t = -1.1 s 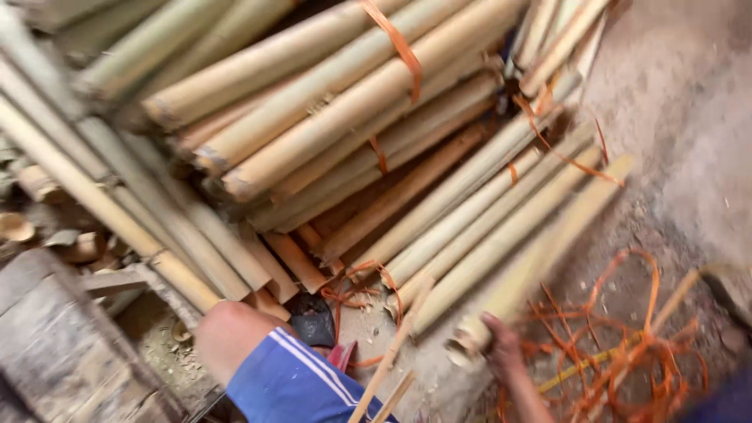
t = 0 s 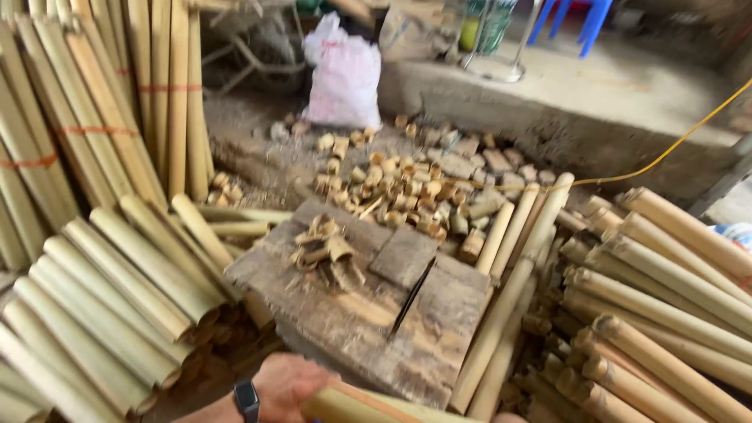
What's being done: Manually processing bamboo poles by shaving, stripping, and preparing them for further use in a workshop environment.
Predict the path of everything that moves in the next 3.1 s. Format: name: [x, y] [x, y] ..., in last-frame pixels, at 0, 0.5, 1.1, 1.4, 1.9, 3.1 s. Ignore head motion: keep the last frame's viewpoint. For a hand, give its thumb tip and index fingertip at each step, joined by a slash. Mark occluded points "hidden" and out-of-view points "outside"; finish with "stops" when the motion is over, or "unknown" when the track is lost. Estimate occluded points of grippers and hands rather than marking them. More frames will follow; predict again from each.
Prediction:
pale yellow-green bamboo pole: [394, 412] outside outside outside [480, 406] [466, 402]
thin bamboo measuring strip: [376, 404] outside outside outside [481, 393] hidden
left hand: [314, 406]/[334, 388] [304, 422]/[310, 404] [388, 422]/[386, 383] [431, 413]/[460, 385] [432, 405]/[442, 355] [432, 409]/[440, 366]

